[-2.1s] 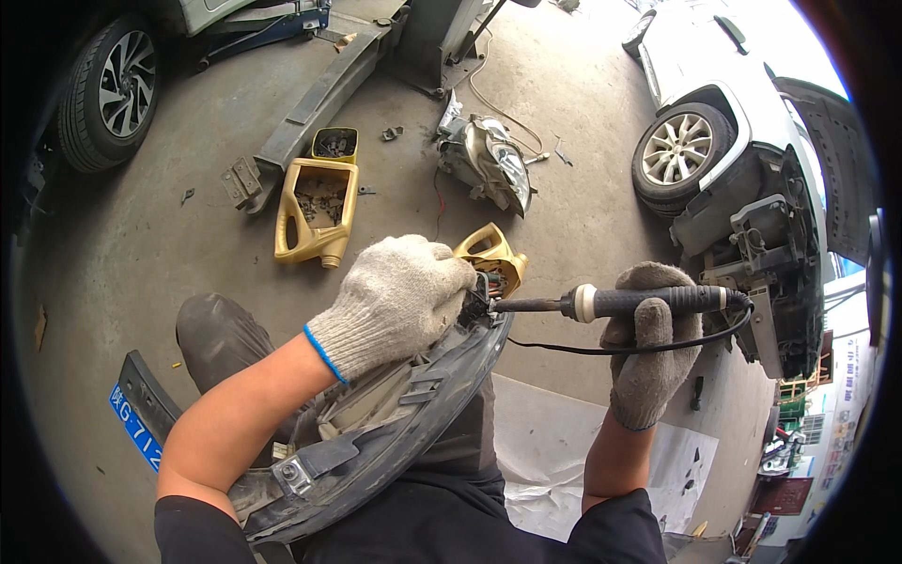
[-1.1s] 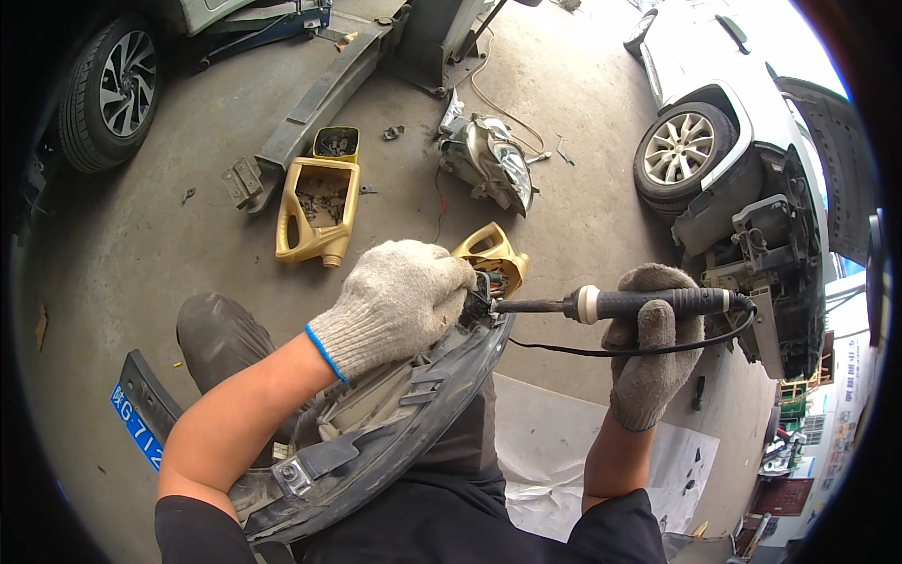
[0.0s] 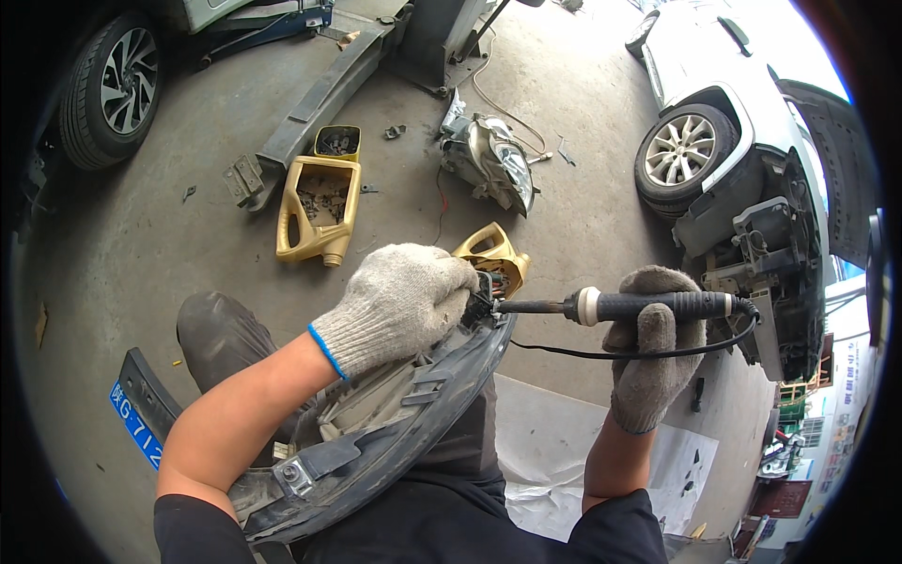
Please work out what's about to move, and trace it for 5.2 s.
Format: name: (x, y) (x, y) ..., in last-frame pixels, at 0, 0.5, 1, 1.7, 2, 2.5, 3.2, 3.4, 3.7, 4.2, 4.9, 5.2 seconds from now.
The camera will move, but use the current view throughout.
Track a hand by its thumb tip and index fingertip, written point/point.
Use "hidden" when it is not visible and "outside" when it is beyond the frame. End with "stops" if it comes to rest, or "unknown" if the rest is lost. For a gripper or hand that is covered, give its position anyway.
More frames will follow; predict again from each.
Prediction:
right hand: (655, 306)/(651, 273) (658, 309)/(653, 276) (659, 308)/(656, 276) (665, 312)/(655, 279) (665, 314)/(655, 280) (662, 318)/(656, 281) (665, 321)/(658, 281) stops

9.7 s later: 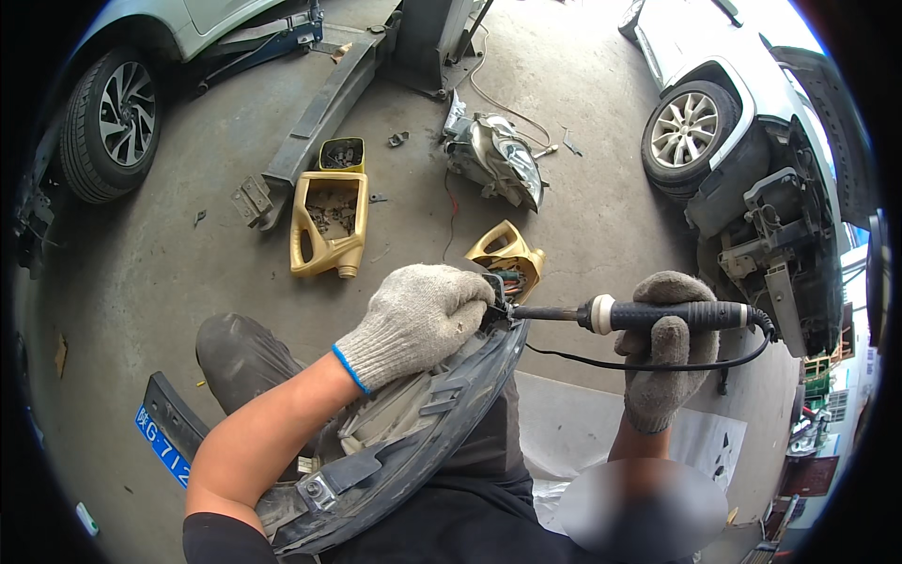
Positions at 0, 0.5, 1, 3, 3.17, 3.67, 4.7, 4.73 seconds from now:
soldering iron with black handle: (630, 316) (628, 316) (633, 312) (635, 311) (635, 312) (629, 304) (624, 295) (624, 295)
right hand: (669, 324)/(667, 280) (664, 328)/(665, 280) (670, 319)/(667, 276) (676, 314)/(669, 276) (672, 316)/(667, 277) (666, 307)/(663, 265) (650, 288)/(657, 254) (650, 288)/(656, 253)

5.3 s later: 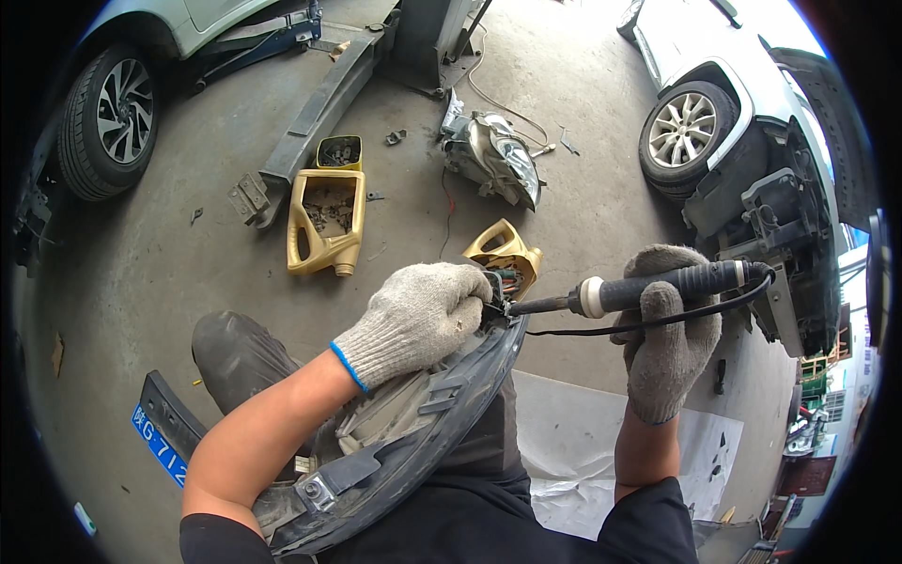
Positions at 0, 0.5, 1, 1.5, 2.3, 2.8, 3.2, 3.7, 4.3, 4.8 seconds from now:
left hand: (472, 303)/(478, 294) (470, 307)/(473, 293) (452, 309)/(460, 295) (457, 308)/(464, 294) (462, 311)/(468, 299) stops
right hand: (650, 285)/(655, 251) (649, 285)/(657, 252) (660, 286)/(663, 254) (645, 297)/(654, 258) (651, 296)/(654, 258) (641, 302)/(647, 265) (648, 300)/(652, 262) (652, 299)/(654, 264) (652, 303)/(655, 265) (651, 306)/(657, 266)

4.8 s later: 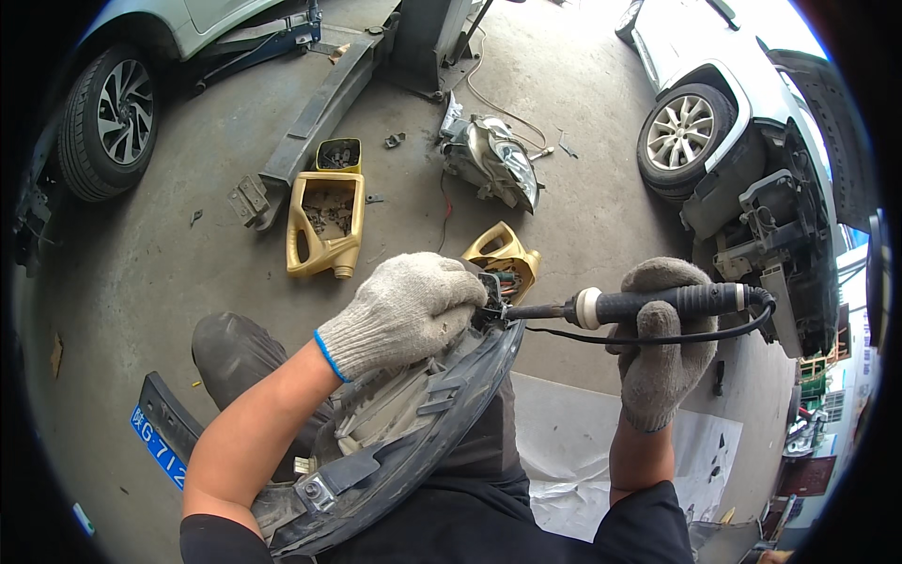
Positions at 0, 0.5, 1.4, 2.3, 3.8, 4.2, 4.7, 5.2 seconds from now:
soldering iron with black handle: (619, 307) (619, 308) (620, 308) (618, 308) (622, 354) (623, 361) (621, 365) (615, 371)
right hand: (648, 306)/(653, 266) (648, 307)/(653, 268) (650, 308)/(655, 267) (649, 309)/(653, 268) (648, 392)/(655, 329) (659, 393)/(659, 341) (649, 398)/(657, 347) (637, 409)/(650, 361)

